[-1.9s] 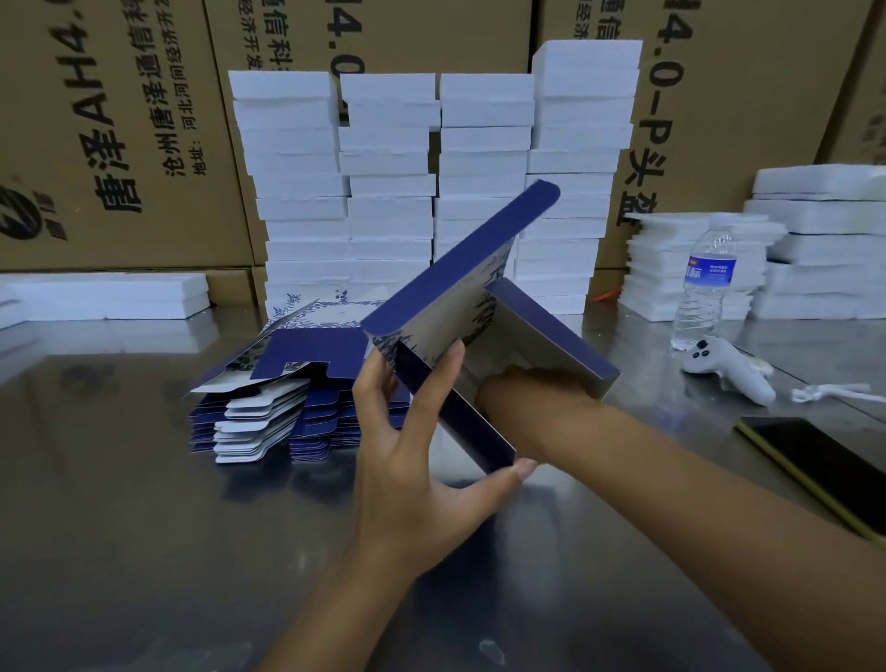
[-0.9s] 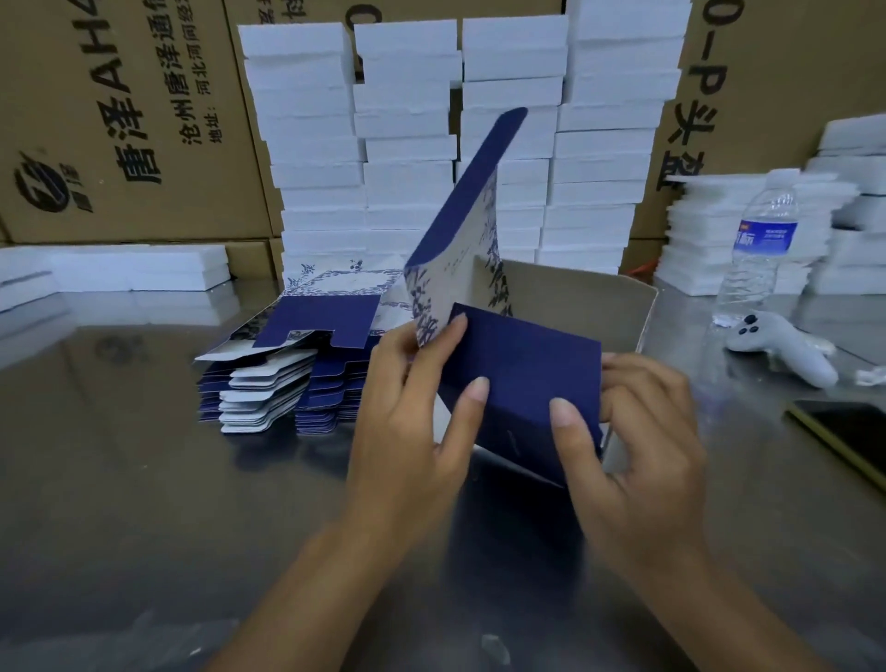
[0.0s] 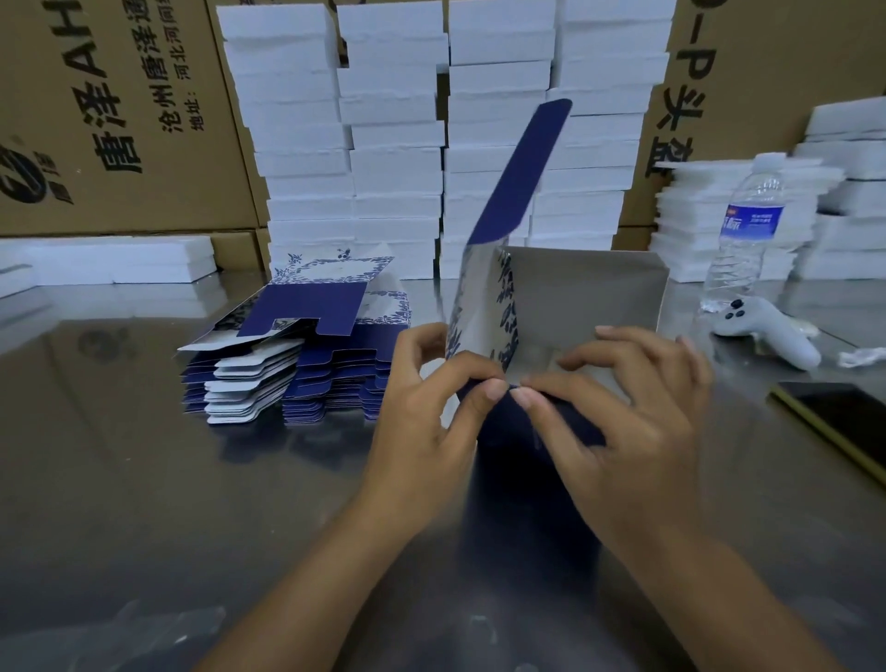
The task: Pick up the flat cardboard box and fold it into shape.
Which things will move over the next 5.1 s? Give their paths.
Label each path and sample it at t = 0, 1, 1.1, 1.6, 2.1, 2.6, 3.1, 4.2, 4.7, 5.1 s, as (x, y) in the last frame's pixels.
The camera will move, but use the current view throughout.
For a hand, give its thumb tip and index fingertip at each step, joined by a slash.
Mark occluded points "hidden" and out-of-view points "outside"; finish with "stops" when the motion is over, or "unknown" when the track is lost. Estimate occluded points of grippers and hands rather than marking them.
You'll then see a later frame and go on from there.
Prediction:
navy and white floral cardboard box: (551, 360) (545, 371) (543, 375) (543, 387) (528, 390) (523, 396) (526, 435) (517, 435) (522, 439) (529, 436)
left hand: (503, 376)/(510, 386) (448, 357)/(445, 375) (443, 354)/(442, 379) (429, 351)/(422, 375) (418, 347)/(422, 374) (457, 356)/(443, 344) (454, 348)/(447, 306) (433, 350)/(450, 302) (432, 338)/(457, 299) (439, 346)/(457, 298)
right hand: (529, 371)/(534, 378) (546, 382)/(549, 405) (544, 384)/(548, 408) (588, 382)/(578, 412) (594, 371)/(592, 404) (622, 367)/(598, 347) (642, 333)/(598, 340) (552, 318)/(591, 322) (548, 333)/(595, 353) (567, 341)/(609, 353)

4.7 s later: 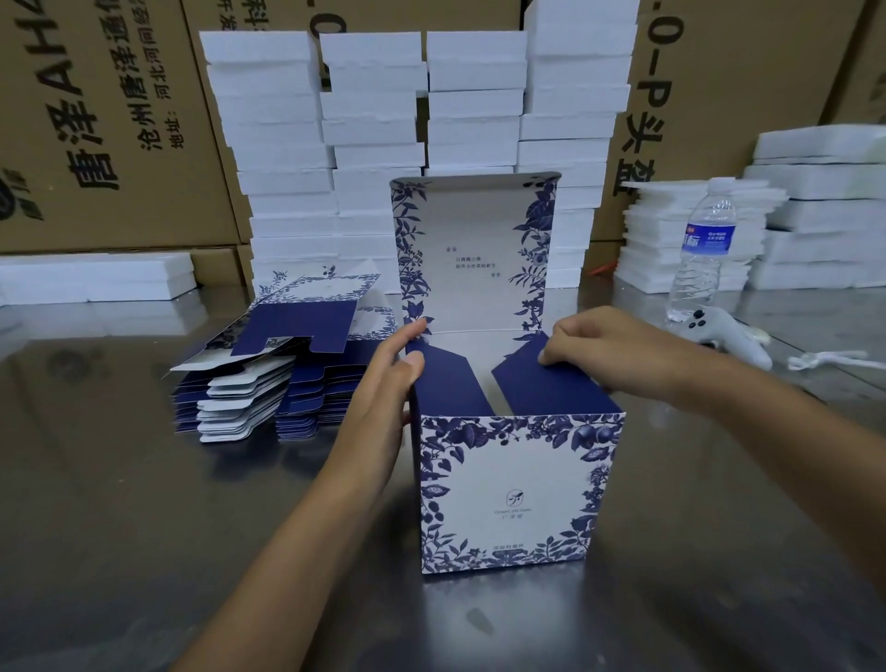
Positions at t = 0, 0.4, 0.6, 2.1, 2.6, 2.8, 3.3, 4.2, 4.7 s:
navy and white floral cardboard box: (509, 446) (516, 443) (517, 442) (516, 446) (517, 450) (517, 450) (511, 449) (525, 462) (524, 464)
left hand: (426, 356)/(447, 319) (434, 364)/(448, 318) (434, 362)/(448, 316) (429, 362)/(448, 322) (429, 363)/(445, 323) (432, 367)/(441, 319) (427, 371)/(436, 348) (434, 375)/(434, 360) (460, 339)/(459, 352)
right hand: (530, 348)/(573, 366) (547, 354)/(585, 365) (538, 354)/(585, 369) (563, 378)/(614, 417) (576, 384)/(631, 421) (575, 389)/(632, 429) (548, 288)/(516, 317) (470, 324)/(479, 352) (476, 332)/(482, 352)

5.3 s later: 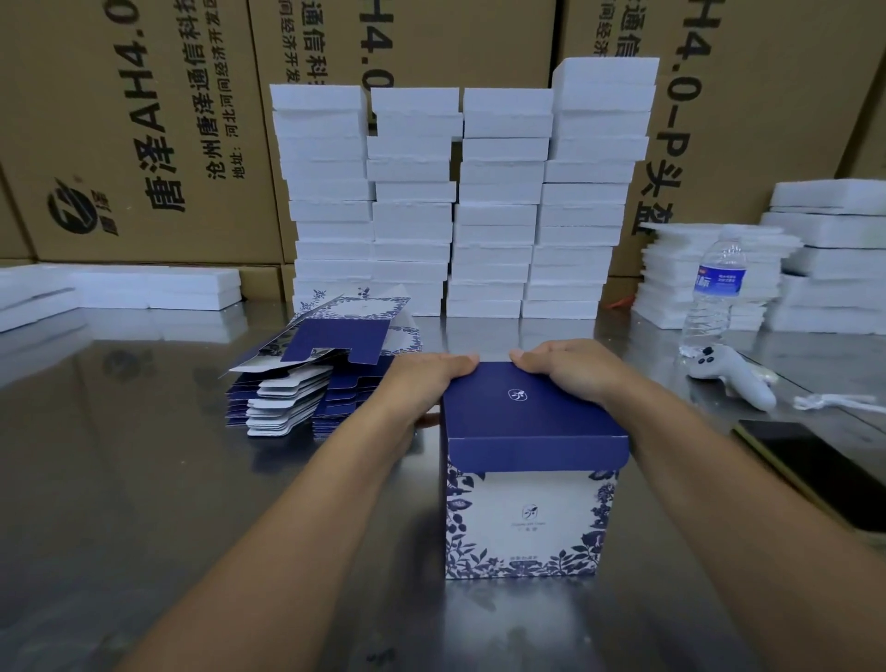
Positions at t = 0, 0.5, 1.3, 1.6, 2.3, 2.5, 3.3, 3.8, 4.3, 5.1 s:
navy and white floral cardboard box: (527, 468) (526, 469) (527, 472) (527, 472) (534, 484) (522, 462) (503, 444) (504, 445) (507, 443) (512, 440)
left hand: (482, 357)/(481, 371) (462, 354)/(461, 373) (457, 355)/(450, 374) (451, 354)/(449, 377) (455, 360)/(454, 358) (468, 385)/(485, 386) (488, 402)/(487, 400) (464, 407)/(467, 402) (449, 407)/(472, 395) (461, 404)/(476, 403)
right hand: (502, 348)/(509, 368) (526, 342)/(539, 372) (543, 354)/(553, 377) (541, 354)/(549, 377) (537, 460)/(546, 438) (531, 423)/(535, 413) (515, 406)/(509, 399) (542, 411)/(534, 397) (565, 405)/(555, 396) (546, 420)/(546, 396)

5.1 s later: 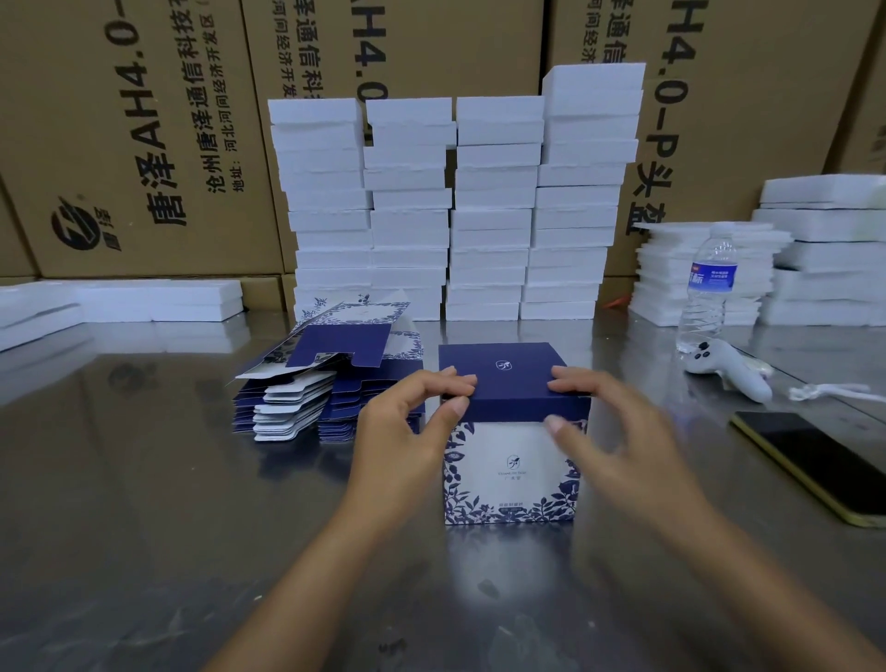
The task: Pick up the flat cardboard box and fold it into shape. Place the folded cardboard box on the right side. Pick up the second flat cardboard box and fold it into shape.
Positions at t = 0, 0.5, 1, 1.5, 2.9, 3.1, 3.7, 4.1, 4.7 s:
navy and white floral cardboard box: (512, 434) (541, 382) hidden hidden (572, 287) stops
navy and white floral cardboard box: (330, 327) (330, 327) (330, 327) (330, 327) hidden hidden (520, 348) (523, 341) (521, 349)
right hand: (545, 413)/(544, 390) (508, 400)/(555, 337) unknown

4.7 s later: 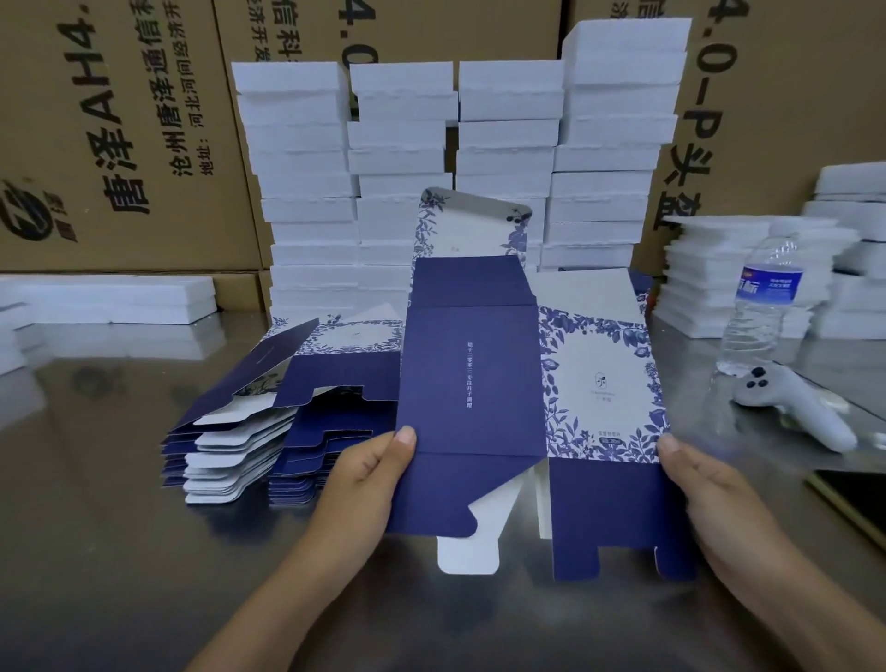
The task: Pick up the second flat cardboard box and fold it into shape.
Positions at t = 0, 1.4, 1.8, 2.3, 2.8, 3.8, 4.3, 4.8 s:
navy and white floral cardboard box: (537, 391) (529, 482) (530, 500) (532, 518) (532, 521) (562, 496) (579, 481) (531, 498)
left hand: (410, 428)/(453, 446) (385, 409)/(423, 437) (395, 420)/(394, 464) (376, 412)/(376, 454) (382, 417)/(385, 460) unknown
right hand: (650, 435)/(610, 446) (636, 438)/(623, 467) (644, 436)/(621, 465) (642, 443)/(619, 459) (643, 450)/(629, 472) unknown

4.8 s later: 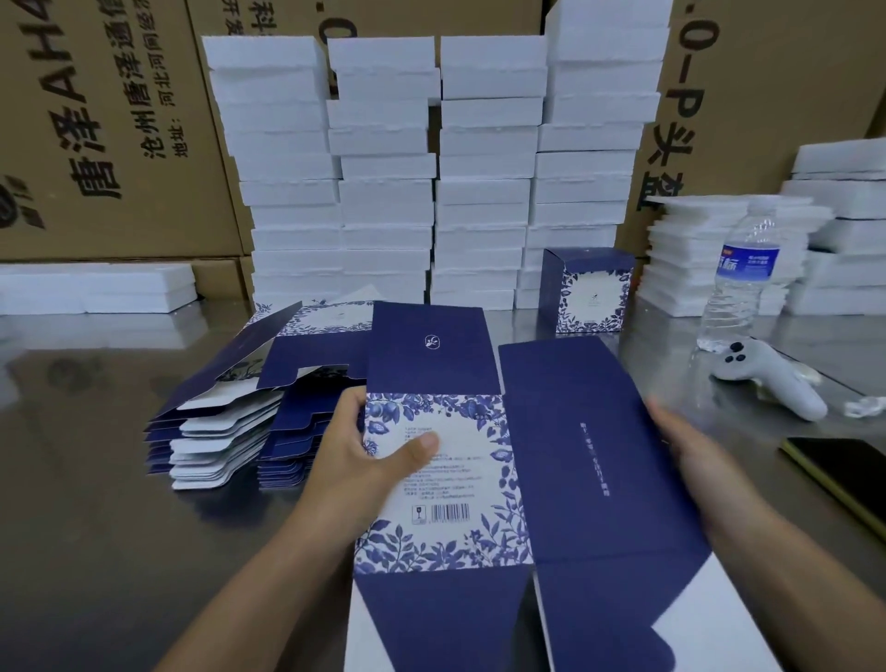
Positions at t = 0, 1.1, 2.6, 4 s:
navy and white floral cardboard box: (519, 471) (511, 460) (510, 406) (508, 365)
left hand: (442, 441)/(403, 399) (363, 391)/(381, 432) (374, 388)/(412, 396) (357, 379)/(411, 405)
right hand: (631, 392)/(591, 414) (615, 413)/(593, 448) (635, 397)/(609, 424) (627, 407)/(613, 449)

